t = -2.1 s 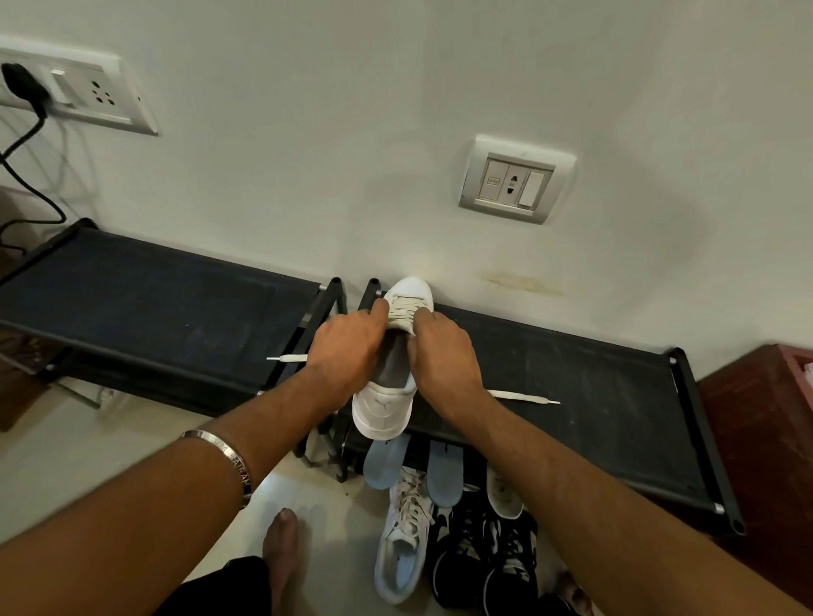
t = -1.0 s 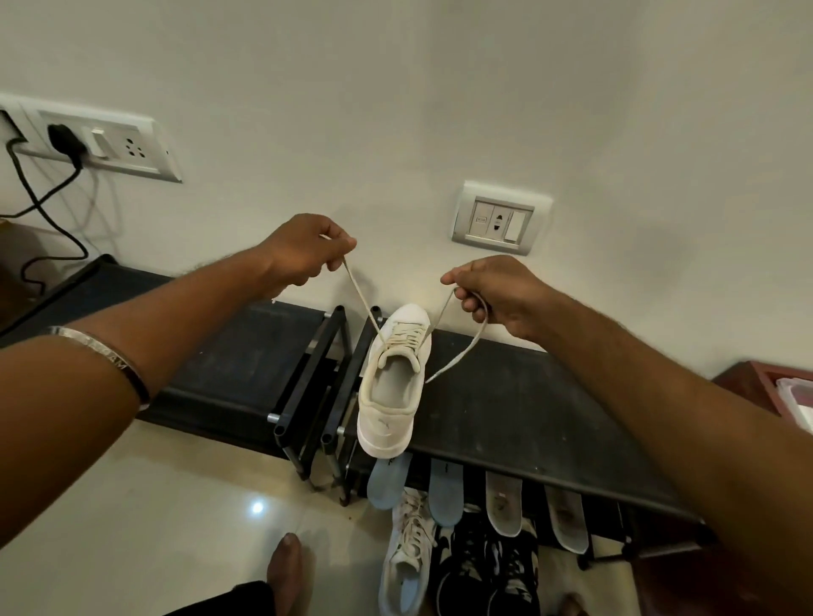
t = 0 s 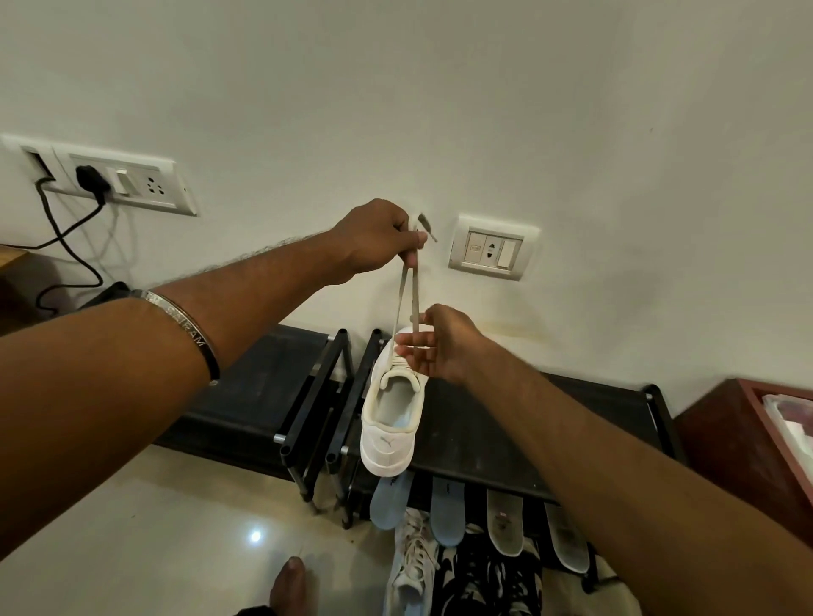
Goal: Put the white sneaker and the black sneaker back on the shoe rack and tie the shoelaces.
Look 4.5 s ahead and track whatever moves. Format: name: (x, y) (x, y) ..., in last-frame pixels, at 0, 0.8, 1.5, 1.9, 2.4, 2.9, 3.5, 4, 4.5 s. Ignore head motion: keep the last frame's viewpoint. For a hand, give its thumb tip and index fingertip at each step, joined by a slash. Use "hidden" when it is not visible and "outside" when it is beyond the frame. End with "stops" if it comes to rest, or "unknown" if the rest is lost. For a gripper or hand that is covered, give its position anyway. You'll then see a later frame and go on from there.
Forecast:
left hand: (422, 234)/(411, 251) (375, 354)/(373, 369) (398, 369)/(401, 383) (399, 378)/(403, 381) (401, 366)/(391, 383) (413, 345)/(414, 383) (393, 359)/(394, 383) (350, 469)/(362, 473) (385, 568)/(385, 563)
right hand: (425, 321)/(408, 323) (416, 333)/(411, 332) (371, 446)/(386, 432) (350, 438)/(373, 409) (357, 416)/(368, 397) (359, 441)/(381, 428) (377, 439)/(383, 421) (430, 540)/(430, 519) (432, 586)/(434, 584)

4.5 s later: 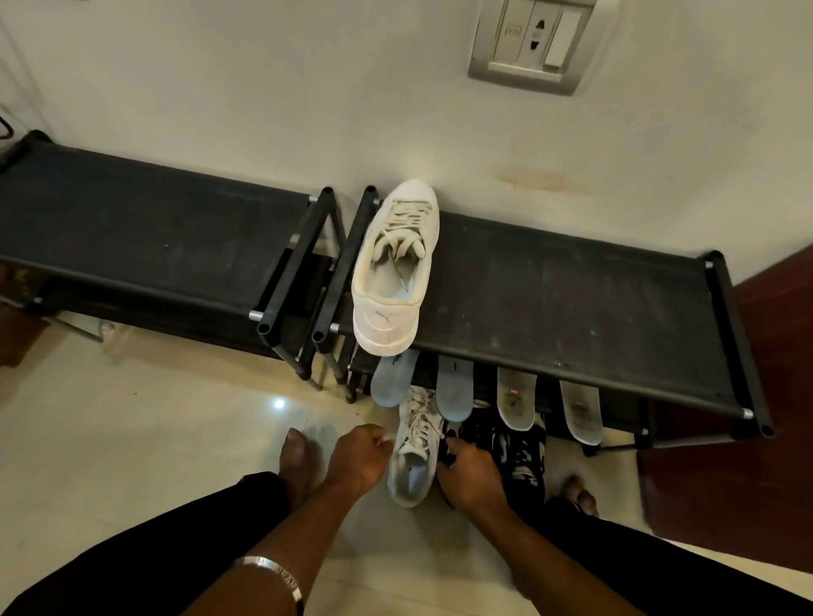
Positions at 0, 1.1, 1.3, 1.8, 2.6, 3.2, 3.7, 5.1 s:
white sneaker: (414, 448) (418, 437) (415, 447) (401, 512) outside outside (515, 377) (497, 282)
left hand: (388, 442)/(388, 437) (403, 452)/(396, 451) (396, 453)/(391, 455) (372, 498)/(369, 499) (380, 560)/(361, 568) (392, 484)/(395, 498) (431, 325)/(429, 337) (448, 269)/(451, 254)
right hand: (437, 458)/(438, 455) (434, 452)/(436, 447) (432, 458)/(434, 452) (421, 526)/(428, 512) (434, 580)/(452, 554) (497, 502)/(536, 527) (518, 333)/(543, 345) (500, 277)/(510, 279)

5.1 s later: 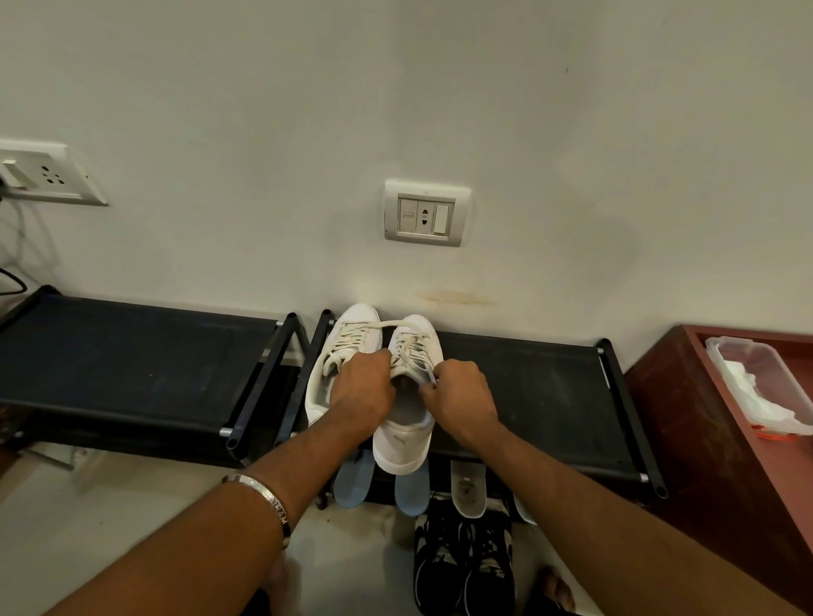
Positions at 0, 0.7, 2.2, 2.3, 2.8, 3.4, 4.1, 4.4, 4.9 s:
left hand: (383, 379)/(386, 367) (407, 359)/(401, 359) (394, 372)/(408, 357) (393, 365)/(404, 351) (397, 360)/(401, 339) (393, 357)/(404, 332) (397, 358)/(398, 340) (408, 338)/(404, 329) (425, 251)/(423, 250)
right hand: (424, 383)/(436, 382) (420, 362)/(421, 346) (419, 387)/(421, 360) (424, 383)/(422, 355) (422, 378)/(412, 346) (425, 354)/(407, 347) (424, 355)/(420, 350) (434, 322)/(430, 329) (429, 230)/(427, 241)

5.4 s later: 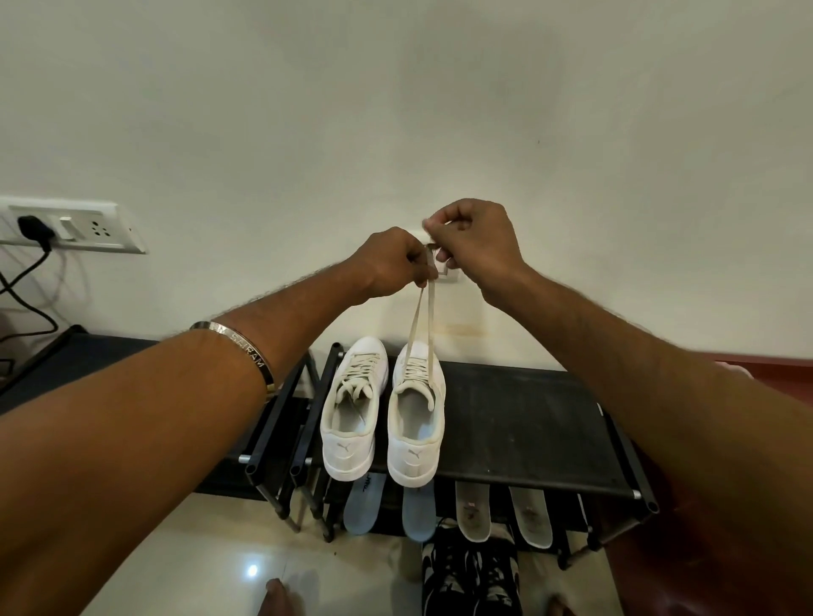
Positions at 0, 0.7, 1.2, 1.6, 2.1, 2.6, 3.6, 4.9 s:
left hand: (430, 271)/(426, 282) (408, 254)/(412, 265) (372, 338)/(371, 341) (409, 349)/(397, 337) (400, 339)/(422, 368) (404, 374)/(402, 373) (427, 400)/(423, 404) (450, 386)/(424, 393)
right hand: (432, 221)/(433, 228) (427, 318)/(418, 335) (433, 340)/(434, 339) (418, 340)/(423, 335) (416, 341)/(417, 337) (414, 386)/(399, 378) (386, 441)/(404, 425) (399, 448)/(412, 430)

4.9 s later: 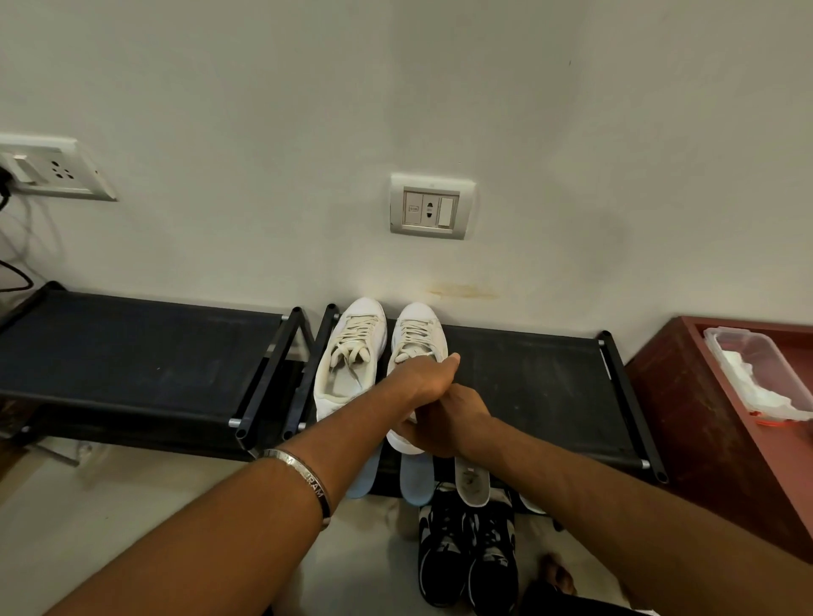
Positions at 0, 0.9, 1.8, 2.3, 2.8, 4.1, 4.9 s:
left hand: (454, 350)/(425, 358) (421, 391)/(432, 392) (412, 429)/(400, 424) (439, 470)/(426, 450) (471, 530)/(456, 500) (449, 546)/(439, 530) (435, 545)/(430, 541)
right hand: (398, 414)/(412, 396) (418, 419)/(424, 394) (411, 426)/(430, 395) (449, 487)/(459, 454) (498, 548)/(500, 522) (467, 554)/(459, 535) (458, 547)/(460, 529)

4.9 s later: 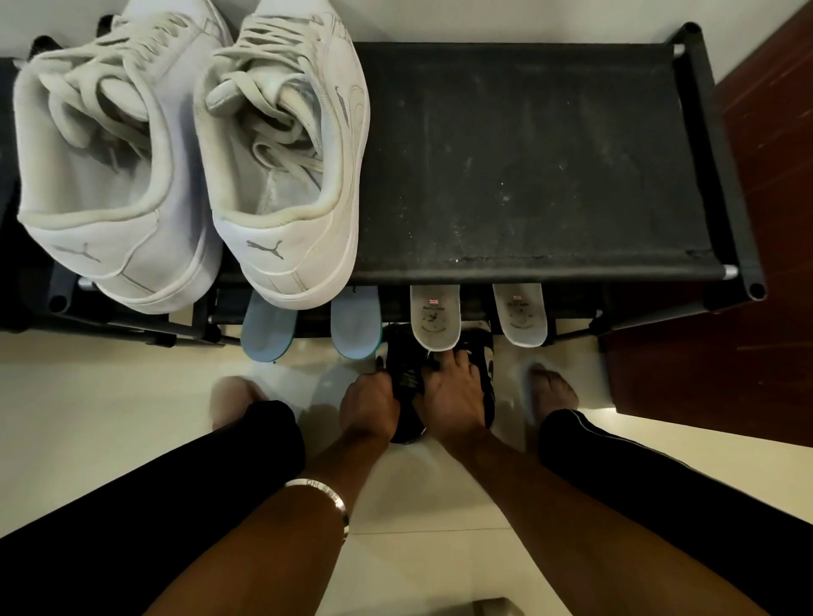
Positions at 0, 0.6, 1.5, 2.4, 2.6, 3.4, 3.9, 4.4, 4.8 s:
black and white sneaker: (404, 385) (395, 421) (401, 570) (465, 558) (463, 409) (445, 146) (451, 148) (473, 113) (461, 134)
left hand: (394, 389)/(389, 384) (375, 424)/(373, 423) (352, 571)/(357, 554) (356, 530)/(339, 473) (365, 382)/(348, 358) (387, 115)/(374, 114) (415, 111)/(420, 83) unknown
right hand: (421, 390)/(424, 367) (412, 434)/(412, 418) (437, 586)/(440, 550) (568, 563)/(611, 569) (560, 397)/(594, 396) (505, 113)/(505, 117) (495, 90)/(491, 89) outside outside

